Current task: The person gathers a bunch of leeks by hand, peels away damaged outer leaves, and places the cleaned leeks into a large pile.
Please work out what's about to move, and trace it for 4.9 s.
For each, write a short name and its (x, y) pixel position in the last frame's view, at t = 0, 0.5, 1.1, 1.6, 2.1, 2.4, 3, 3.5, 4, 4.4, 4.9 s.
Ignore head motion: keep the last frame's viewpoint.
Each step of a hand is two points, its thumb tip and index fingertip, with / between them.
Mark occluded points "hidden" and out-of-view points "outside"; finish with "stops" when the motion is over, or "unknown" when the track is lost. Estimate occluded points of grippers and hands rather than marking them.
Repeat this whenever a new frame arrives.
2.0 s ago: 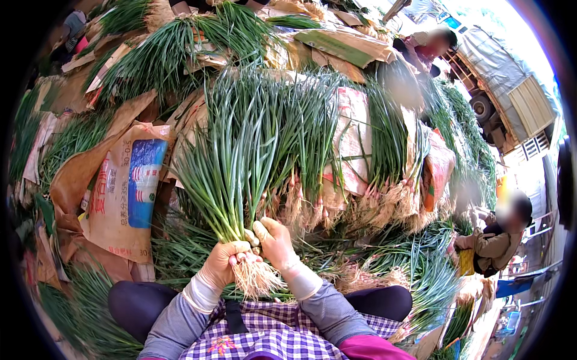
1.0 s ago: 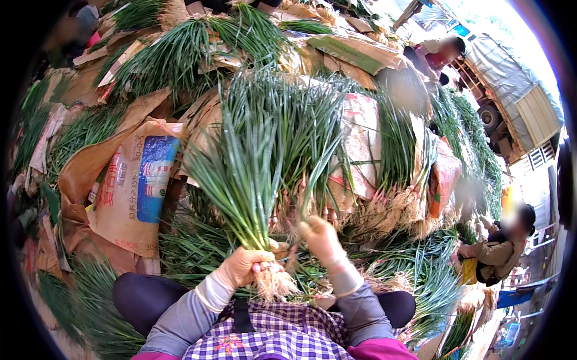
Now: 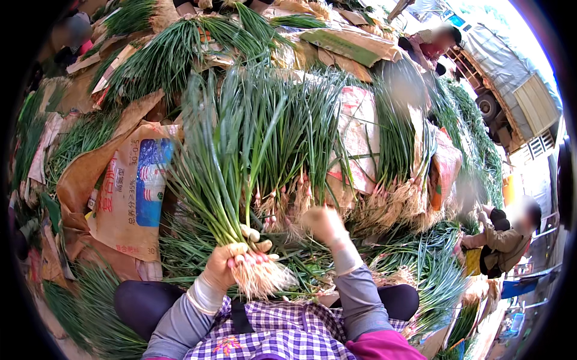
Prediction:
bunch of green leeks: (221, 193) (227, 191) (254, 205) (246, 207) (217, 186) (208, 197) (216, 200) (223, 198) (235, 205) (239, 203) (226, 202)
thin green leek: hidden (354, 157) (341, 158) (341, 158) (341, 158) (341, 158) hidden hidden hidden hidden hidden
single green leek: hidden hidden hidden (295, 200) (234, 190) hidden hidden hidden hidden hidden hidden
single green leek: hidden hidden hidden hidden hidden hidden (321, 152) (321, 182) (329, 187) stops
left hand: (243, 248)/(249, 234) (247, 251)/(257, 230) (274, 263)/(279, 254) (260, 265)/(267, 255) (235, 256)/(239, 241) (234, 237)/(237, 227) (246, 240)/(252, 232) (253, 249)/(257, 240) (266, 253)/(276, 244) (262, 259)/(266, 252) (241, 251)/(250, 241)
right hand: (306, 212)/(308, 214) (350, 178)/(354, 173) (295, 230)/(293, 235) (277, 226)/(277, 221) (276, 234)/(287, 228) (298, 164)/(303, 152) (321, 171)/(325, 171) (310, 195)/(305, 199) (340, 201)/(348, 195) (269, 224)/(271, 230) (261, 234)/(256, 226)

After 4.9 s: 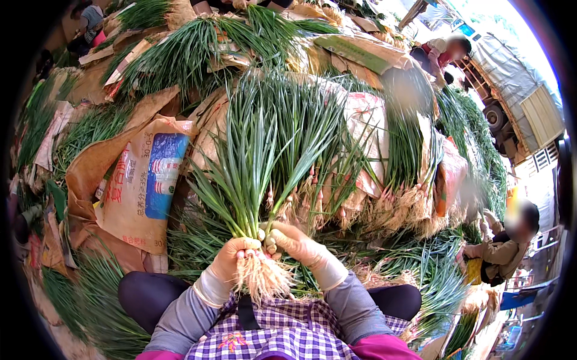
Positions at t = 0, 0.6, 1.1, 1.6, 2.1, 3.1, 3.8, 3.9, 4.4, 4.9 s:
bunch of green leeks: (242, 196) (231, 189) (242, 195) (247, 197) (238, 196) (250, 197) (227, 183) (233, 186) (248, 198) (232, 195)
single green leek: (287, 191) (271, 182) hidden hidden hidden hidden hidden hidden hidden hidden
single green leek: hidden (324, 150) (329, 177) (279, 205) (267, 200) hidden hidden hidden hidden hidden
single green leek: hidden hidden hidden hidden hidden (301, 199) (261, 187) hidden hidden hidden
single green leek: hidden hidden hidden hidden hidden hidden hidden (318, 169) (304, 189) (256, 192)
left hand: (254, 245)/(263, 236) (248, 234)/(254, 222) (264, 246)/(271, 234) (265, 248)/(273, 237) (240, 254)/(250, 241) (269, 250)/(277, 242) (249, 240)/(257, 224) (254, 237)/(261, 222) (269, 249)/(275, 237) (257, 242)/(263, 229)
right hand: (274, 229)/(268, 222) (323, 156)/(326, 160) (329, 190)/(323, 196) (306, 235)/(308, 237) (286, 228)/(290, 233) (287, 234)/(281, 229) (307, 201)/(310, 205) (314, 189)/(316, 191) (298, 216)/(299, 224) (304, 197)/(308, 201)

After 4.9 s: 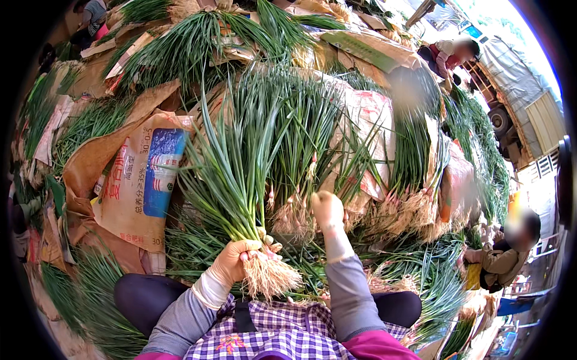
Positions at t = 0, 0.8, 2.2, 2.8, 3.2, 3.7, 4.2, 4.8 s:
bunch of green leeks: (234, 196) (263, 201) (221, 191) (241, 199) (243, 196) (252, 197) (243, 197) (236, 193)
thin green leek: hidden hidden (307, 156) (374, 157) (371, 157) hidden hidden hidden
single green leek: hidden hidden hidden hidden (336, 157) (286, 195) (277, 192) hidden
left hand: (259, 246)/(266, 232) (279, 257)/(284, 247) (237, 242)/(244, 225) (257, 246)/(265, 235) (260, 244)/(277, 231) (265, 249)/(276, 244) (263, 246)/(274, 236) (259, 246)/(271, 235)
right hand: (311, 198)/(314, 202) (288, 234)/(288, 232) (302, 179)/(307, 177) (371, 174)/(374, 177) (330, 170)/(337, 167) (276, 228)/(275, 225) (294, 215)/(295, 222) (326, 170)/(327, 168)

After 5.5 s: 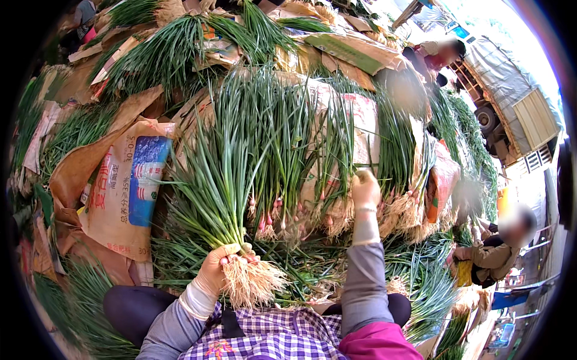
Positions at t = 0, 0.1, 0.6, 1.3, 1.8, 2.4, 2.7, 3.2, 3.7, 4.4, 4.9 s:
bunch of green leeks: (219, 202) (215, 198) (206, 207) (216, 205) (209, 205) (212, 207) (226, 209) (208, 206) (193, 198) (196, 205) (204, 210)
thin green leek: hidden hidden hidden (362, 156) (350, 154) (348, 156) (353, 166) hidden hidden hidden hidden
single green leek: hidden hidden hidden hidden hidden hidden hidden hidden hidden (300, 173) (314, 177)
left hand: (235, 249)/(247, 236) (230, 248)/(243, 228) (225, 249)/(236, 230) (231, 253)/(243, 233) (228, 258)/(242, 245) (233, 259)/(244, 249) (239, 261)/(250, 256) (228, 249)/(237, 238) (208, 241)/(219, 231) (213, 239)/(224, 232) (229, 253)/(243, 245)
right hand: (353, 177)/(357, 174) (346, 175)/(354, 168) (288, 196)/(298, 190) (362, 174)/(361, 173) (351, 170)/(349, 165) (344, 177)/(344, 174) (252, 240)/(255, 244) (311, 188)/(326, 190) (352, 189)/(349, 184) (294, 189)/(297, 186) (310, 192)/(306, 199)

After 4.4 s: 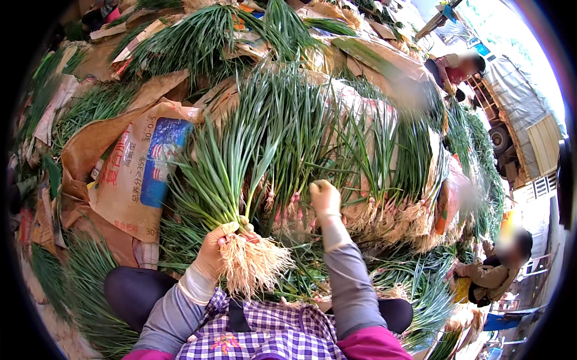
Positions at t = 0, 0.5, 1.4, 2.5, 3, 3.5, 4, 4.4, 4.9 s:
bunch of green leeks: (219, 189) (227, 196) (232, 194) (223, 186) (232, 190) (246, 197) (243, 193) (230, 194) (239, 196)
single green leek: (320, 171) (338, 175) (252, 193) hidden hidden hidden hidden hidden hidden
single green leek: hidden hidden hidden (333, 154) (344, 165) (273, 199) hidden hidden hidden
single green leek: hidden hidden hidden hidden hidden hidden (316, 178) (316, 179) (263, 201)
left hand: (233, 225)/(245, 220) (247, 241)/(261, 235) (250, 240)/(266, 230) (225, 250)/(245, 227) (241, 239)/(260, 228) (255, 246)/(267, 243) (243, 240)/(266, 230) (243, 252)/(262, 237) (243, 247)/(262, 240)
right hand: (314, 185)/(316, 183) (333, 190)/(328, 196) (308, 180)/(308, 173) (323, 178)/(328, 177) (347, 189)/(337, 187) (274, 226)/(271, 229) (317, 194)/(322, 193) (315, 195)/(317, 199) (272, 234)/(271, 238)

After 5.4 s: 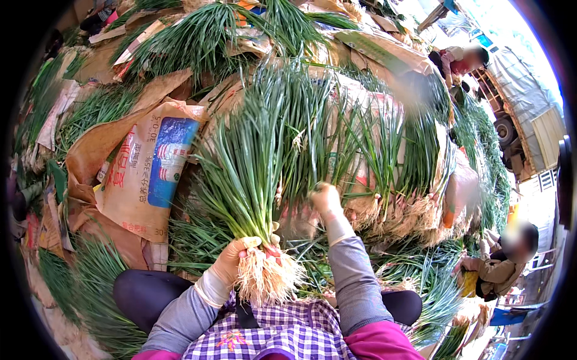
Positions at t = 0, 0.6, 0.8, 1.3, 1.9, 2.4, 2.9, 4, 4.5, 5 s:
bunch of green leeks: (245, 193) (257, 196) (259, 196) (260, 196) (254, 198) (265, 193) (61, 294) (125, 317) (131, 308) (131, 308)
single green leek: (316, 166) (284, 198) (281, 197) (291, 200) hidden hidden hidden hidden hidden hidden
left hand: (255, 240)/(276, 229) (263, 249)/(280, 245) (266, 248)/(282, 244) (266, 251)/(285, 246) (277, 250)/(293, 235) (291, 250)/(303, 244) (118, 351)/(119, 339) (142, 325)/(143, 329) (144, 304)/(137, 294) (142, 302)/(130, 291)
right hand: (315, 189)/(317, 187) (287, 222)/(279, 221) (285, 212)/(286, 221) (292, 221)/(296, 218) (451, 170)/(450, 164) (290, 278)/(295, 255) outside (292, 279)/(289, 253) (290, 274)/(288, 251) (297, 251)/(297, 238)

